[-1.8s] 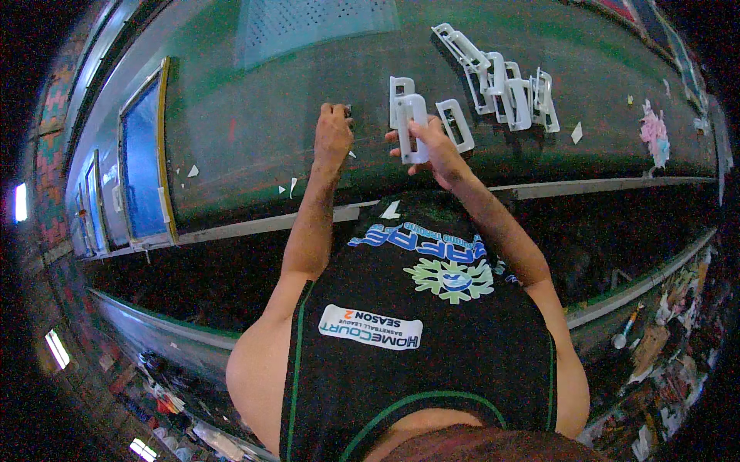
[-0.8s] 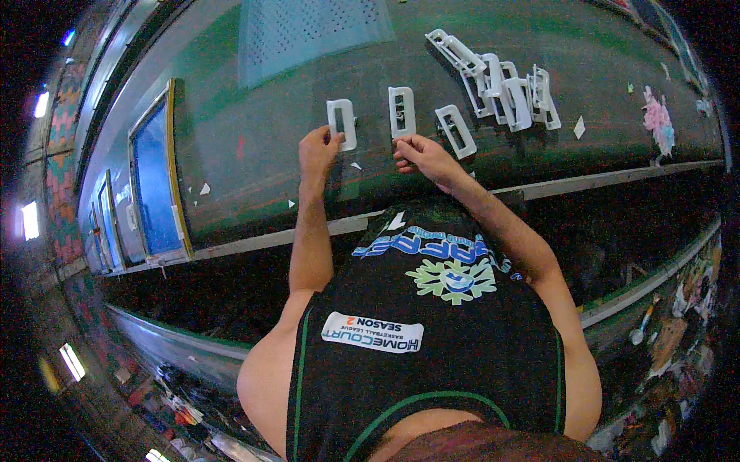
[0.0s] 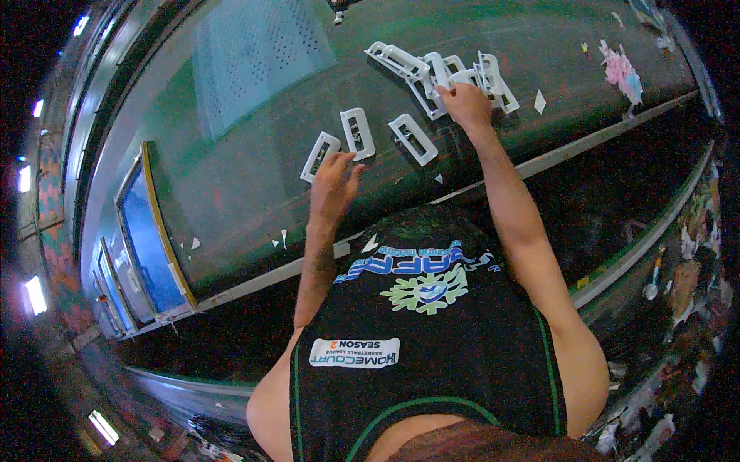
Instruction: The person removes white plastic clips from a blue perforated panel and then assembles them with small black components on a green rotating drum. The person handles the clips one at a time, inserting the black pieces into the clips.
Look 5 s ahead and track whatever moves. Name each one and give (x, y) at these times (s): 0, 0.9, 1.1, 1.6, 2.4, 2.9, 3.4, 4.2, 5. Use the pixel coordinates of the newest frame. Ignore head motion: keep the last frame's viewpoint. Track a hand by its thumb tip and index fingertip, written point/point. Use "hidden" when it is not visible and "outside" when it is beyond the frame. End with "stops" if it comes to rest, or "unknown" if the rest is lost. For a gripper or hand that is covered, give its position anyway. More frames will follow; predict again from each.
white plastic clip: (462, 83) (396, 161) (391, 163) (402, 175) (463, 148) (534, 99) (554, 92) (547, 93) (561, 102)
left hand: (359, 168)/(354, 156) (372, 130)/(374, 117) (372, 139)/(374, 123) (387, 148)/(392, 131) (453, 145)/(441, 129) (513, 81)/(517, 82) (444, 19)/(430, 15) (432, 22)/(422, 17) (519, 91)/(518, 85)
right hand: (439, 91)/(453, 96) (408, 173)/(413, 161) (388, 169)/(391, 159) (393, 171)/(404, 147) (457, 152)/(449, 134) (533, 107)/(524, 90) (551, 92)/(544, 85) (543, 91)/(534, 86) (558, 94)/(548, 98)

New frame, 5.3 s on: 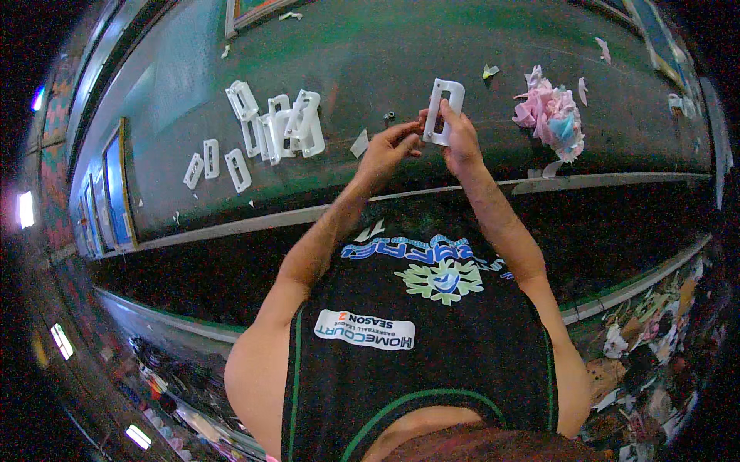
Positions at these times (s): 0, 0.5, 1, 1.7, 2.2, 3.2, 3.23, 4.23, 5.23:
white plastic clip: (443, 112) (425, 107) (432, 103) (448, 108) (410, 111) stops
white plastic clip: (301, 115) (301, 115) (301, 115) (301, 115) (301, 115) (340, 112) (345, 111) (399, 132) (385, 125)
small black component: (390, 117) hidden hidden (411, 111) (408, 111) hidden hidden hidden hidden
left hand: (415, 134)/(417, 122) (396, 138)/(399, 129) (419, 133)/(414, 113) (407, 122)/(410, 108) (394, 114)/(396, 100) (326, 115)/(317, 108) (332, 115)/(324, 110) (385, 121)/(385, 106) (358, 102)/(368, 99)
right hand: (445, 100)/(428, 105) (430, 99)/(413, 100) (433, 92)/(422, 93) (451, 100)/(442, 100) (409, 113)/(411, 108) (377, 121)/(385, 110) (376, 117)/(382, 108) (397, 134)/(393, 116) (381, 134)/(378, 113)

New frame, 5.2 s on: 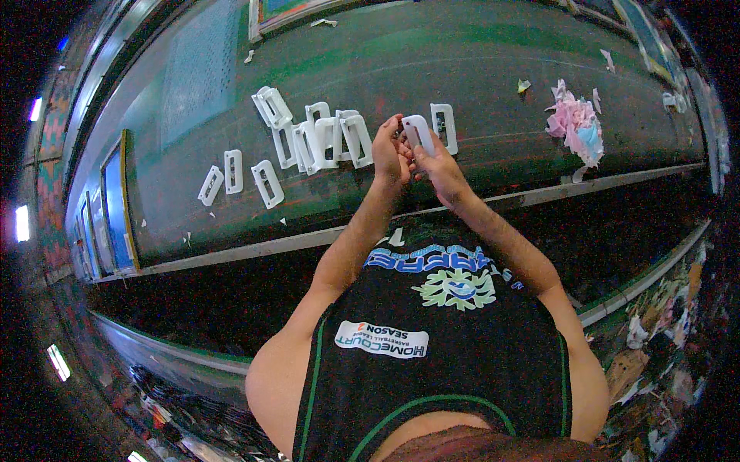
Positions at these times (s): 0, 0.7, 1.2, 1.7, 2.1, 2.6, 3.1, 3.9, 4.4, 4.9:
white plastic clip: (417, 139) (445, 136) (457, 126) (450, 125) (450, 124) (427, 127) (441, 115) (392, 86) stops
white plastic clip: (354, 136) (354, 136) (354, 136) (354, 136) (354, 136) (354, 136) (354, 136) (354, 136) (348, 136) (404, 143)
left hand: (390, 118)/(400, 115) (406, 86)/(405, 78) (434, 150)/(441, 134) (433, 158)/(434, 140) (432, 148)/(434, 136) (404, 130)/(420, 127) (395, 94)/(399, 83) (340, 119)/(330, 118) (358, 145)/(347, 150) (398, 148)/(385, 133)
right hand: (414, 149)/(411, 129) (446, 133)/(439, 123) (461, 122)/(451, 112) (455, 121)/(446, 111) (454, 117)/(444, 110) (426, 128)/(420, 120) (441, 111)/(436, 111) (398, 83)/(401, 70) (414, 103)/(414, 87) (407, 147)/(400, 127)

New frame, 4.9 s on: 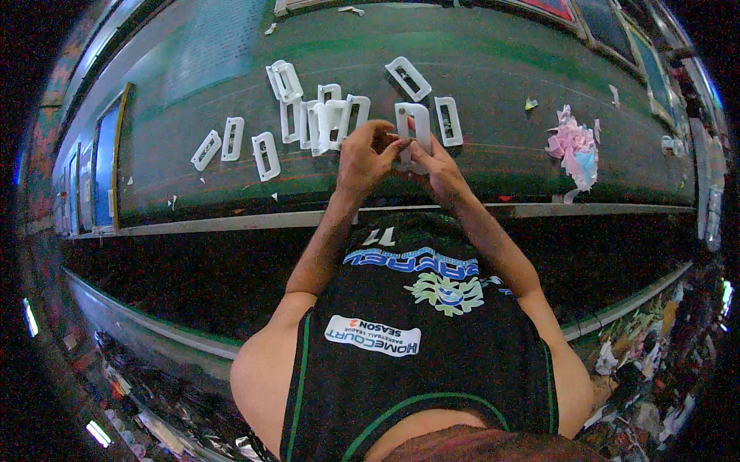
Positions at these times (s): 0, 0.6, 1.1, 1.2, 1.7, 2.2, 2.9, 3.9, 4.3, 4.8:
white plastic clip: (413, 135) (441, 149) (421, 141) (423, 137) (427, 136) (421, 141) (424, 143) (431, 149) (431, 142) (454, 133)
left hand: (403, 141)/(393, 124) (432, 156)/(432, 123) (378, 115)/(402, 114) (379, 116)/(403, 112) (395, 118)/(408, 119) (399, 121)/(413, 114) (407, 125)/(419, 115) (404, 116)/(414, 118) (409, 119)/(424, 125) (429, 139)/(440, 147)
right hand: (412, 141)/(408, 122) (439, 146)/(423, 145) (416, 148)/(418, 125) (417, 146)/(421, 121) (420, 144)/(422, 122) (413, 153)/(417, 129) (417, 154)/(421, 127) (430, 142)/(415, 131) (434, 133)/(423, 125) (452, 123)/(440, 122)

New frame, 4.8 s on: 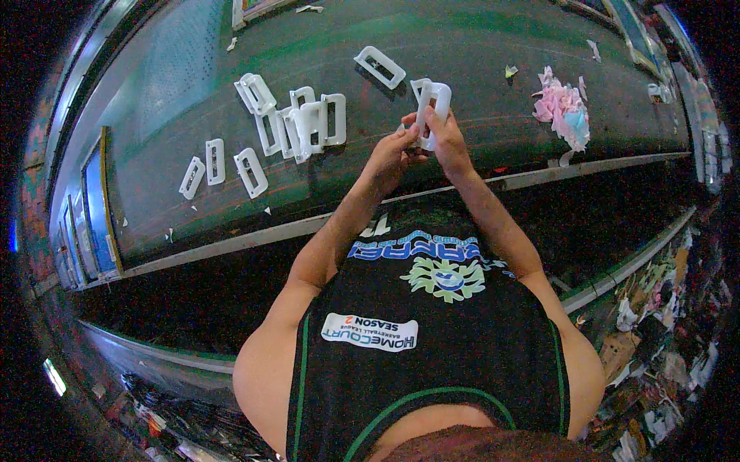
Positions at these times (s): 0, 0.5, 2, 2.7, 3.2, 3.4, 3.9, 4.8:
white plastic clip: (434, 115) (433, 116) (426, 120) (426, 125) (469, 120) (490, 125) (468, 97) (462, 94)
left hand: (410, 125)/(423, 130) (411, 138)/(422, 132) (407, 139)/(418, 131) (409, 135)/(417, 132) (434, 95)/(438, 89) (461, 93)/(463, 89) (434, 99)/(443, 82) (329, 129)/(313, 129)
right hand: (430, 105)/(419, 105) (427, 108)/(420, 103) (420, 116)/(416, 106) (425, 116)/(418, 111) (474, 113)/(467, 112) (497, 117)/(491, 117) (471, 88)/(474, 88) (441, 105)/(444, 97)

